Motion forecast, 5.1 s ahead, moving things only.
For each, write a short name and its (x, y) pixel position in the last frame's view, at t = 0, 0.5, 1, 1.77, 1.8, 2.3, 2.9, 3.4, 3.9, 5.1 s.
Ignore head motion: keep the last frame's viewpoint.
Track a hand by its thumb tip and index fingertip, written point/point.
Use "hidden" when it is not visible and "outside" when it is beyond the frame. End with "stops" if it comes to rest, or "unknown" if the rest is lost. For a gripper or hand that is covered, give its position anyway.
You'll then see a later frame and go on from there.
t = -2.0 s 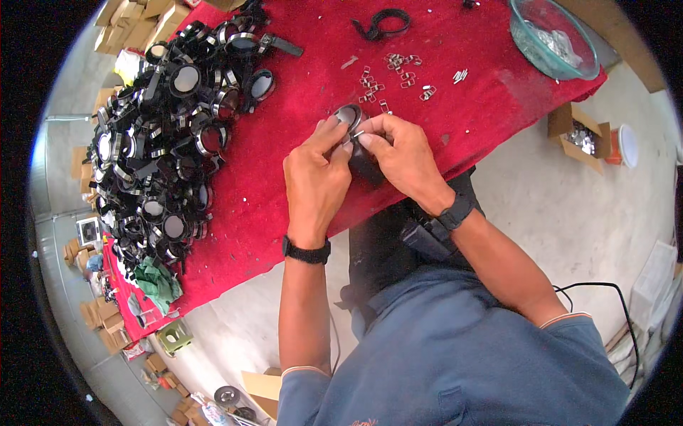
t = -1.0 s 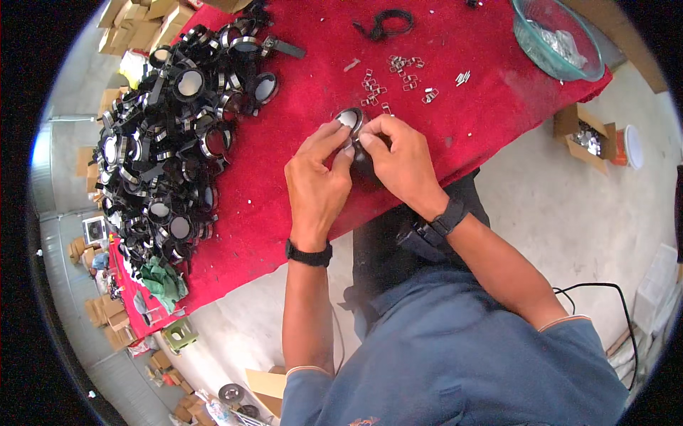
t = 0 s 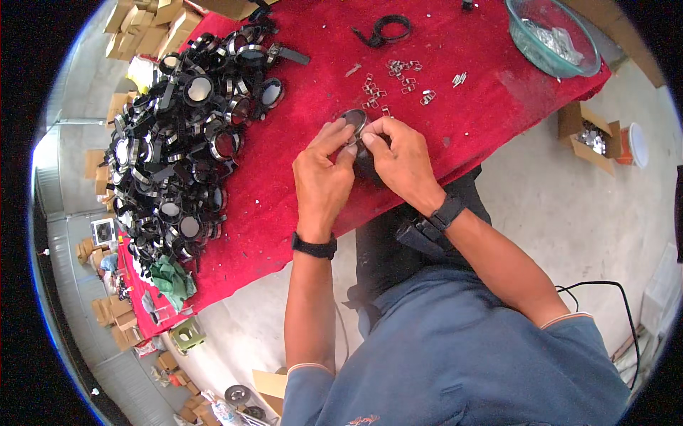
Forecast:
black ring clamp with metal lid: (354, 124) (353, 123) (355, 125) (356, 124) (356, 123) (359, 123) (358, 128) (367, 128) (366, 131) (364, 135)
left hand: (347, 149)/(347, 124) (349, 148)/(347, 126) (348, 150)/(347, 126) (351, 147)/(350, 126) (351, 147)/(350, 126) (348, 148)/(351, 126) (348, 154)/(352, 133) (369, 161)/(359, 132) (389, 167)/(368, 128) (375, 145)/(367, 121)
right hand: (368, 133)/(369, 133) (367, 135)/(367, 133) (372, 147)/(367, 134) (369, 138)/(369, 133) (369, 142)/(369, 134) (369, 161)/(367, 137) (361, 169)/(360, 145) outside (465, 21)/(467, 22) (373, 142)/(385, 131)

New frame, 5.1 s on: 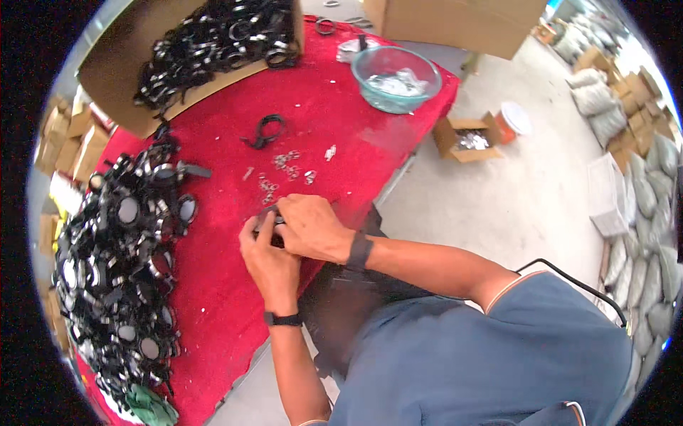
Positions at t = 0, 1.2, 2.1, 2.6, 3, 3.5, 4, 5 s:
black ring clamp with metal lid: (271, 225) (272, 246) (87, 237) hidden hidden hidden hidden hidden
left hand: (282, 230)/(270, 212) (287, 337)/(252, 226) (103, 242)/(84, 228) (293, 206)/(279, 158) (311, 190)/(293, 167) (340, 166)/(317, 151) (335, 167)/(312, 151) (298, 218)/(279, 172)
right hand: (280, 228)/(287, 216) (355, 143)/(349, 121) (359, 147)/(354, 140) (377, 155)/(379, 145) (463, 166)/(468, 159) (447, 149)/(451, 144) (446, 148)/(449, 144) (504, 140)/(503, 139)

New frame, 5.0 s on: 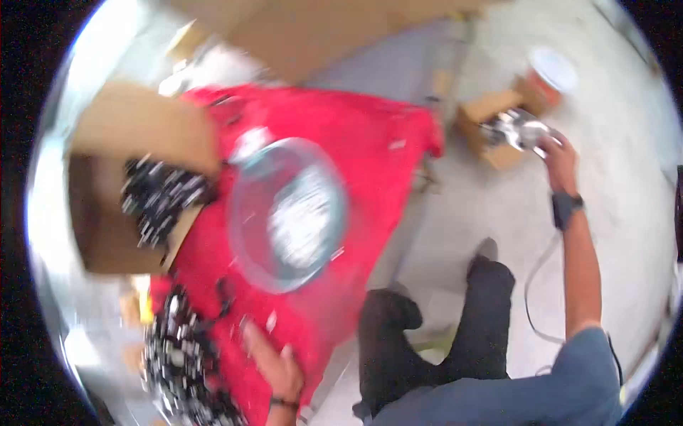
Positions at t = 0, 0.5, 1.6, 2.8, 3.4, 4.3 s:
black ring clamp with handle: (224, 295) (224, 295) (224, 295) (243, 353) (242, 377) (263, 357)
bunch of tabbed metal discs: (533, 135) (267, 365) (257, 382) (249, 403) stops
tabbed metal disc: hidden hidden hidden (252, 391) (275, 399) (262, 353)
left hand: (286, 352)/(251, 325) (223, 352)/(233, 325) (273, 387)/(255, 380) (249, 392)/(245, 386) (278, 399)/(276, 389) (270, 372)/(259, 362)
right hand: (543, 136)/(541, 129) (285, 343)/(284, 328) (239, 341)/(233, 334) (253, 355)/(257, 357) (268, 392)/(259, 386) (279, 352)/(269, 348)

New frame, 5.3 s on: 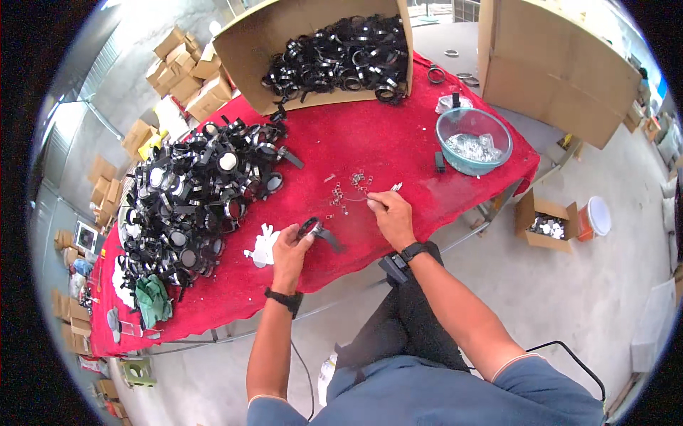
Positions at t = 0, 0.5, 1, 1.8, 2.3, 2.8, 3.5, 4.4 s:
tabbed metal disc: (354, 197) (321, 218) (312, 226) (319, 229) (317, 232) (314, 229) (313, 224) (315, 222)
left hand: (310, 236)/(299, 225) (323, 238)/(304, 229) (323, 239)/(308, 228) (318, 244)/(311, 233) (315, 248)/(306, 233) (328, 260)/(313, 234) (327, 253)/(312, 228) (317, 240)/(315, 227)
right hand: (371, 203)/(371, 195) (335, 217)/(335, 212) (327, 227)/(325, 224) (324, 236)/(326, 235) (323, 231)/(332, 229) (370, 180)/(367, 179) (361, 189)/(360, 193) (331, 235)/(323, 230)

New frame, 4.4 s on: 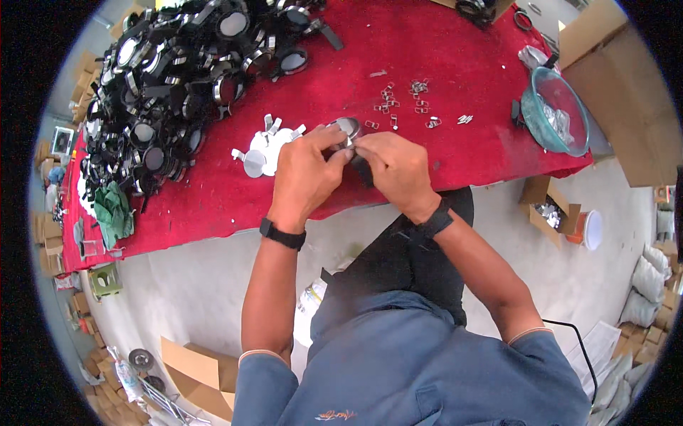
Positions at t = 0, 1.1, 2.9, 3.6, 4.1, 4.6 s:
right hand: (367, 153)/(358, 144) (464, 118)/(465, 113) (364, 141)/(359, 141) (358, 146)/(355, 149) stops

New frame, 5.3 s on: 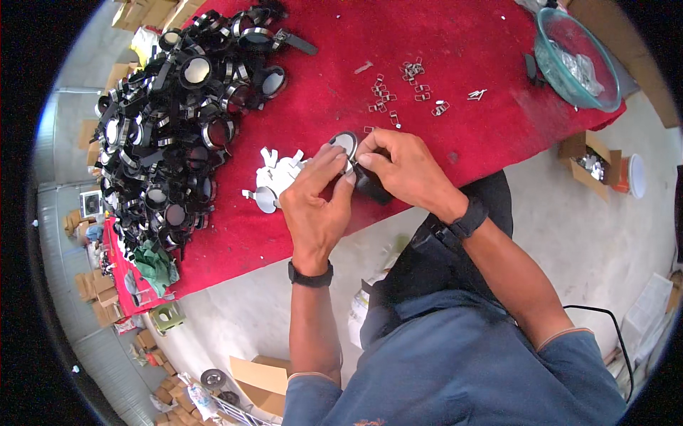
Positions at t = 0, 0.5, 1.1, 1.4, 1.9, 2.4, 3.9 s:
black ring clamp with handle: (344, 148) (346, 147) (341, 149) (339, 150) (348, 145) (353, 145) (137, 99)
small flat black tool: (533, 69) (533, 69) (533, 69) (533, 69) (513, 70) (494, 71) (507, 48)
tabbed metal disc: (341, 144) (343, 143) (338, 146) (337, 145) (346, 140) (350, 140) (130, 92)
left hand: (344, 177)/(341, 154) (348, 173)/(343, 150) (338, 175)/(336, 154) (343, 172)/(337, 152) (372, 180)/(347, 147) (377, 182)/(350, 146) (167, 110)/(138, 96)
right hand: (362, 158)/(364, 156) (366, 154)/(366, 153) (358, 181)/(350, 163) (429, 116)/(426, 106) (512, 73)/(514, 77) (494, 77)/(495, 68) (511, 76)/(510, 54)

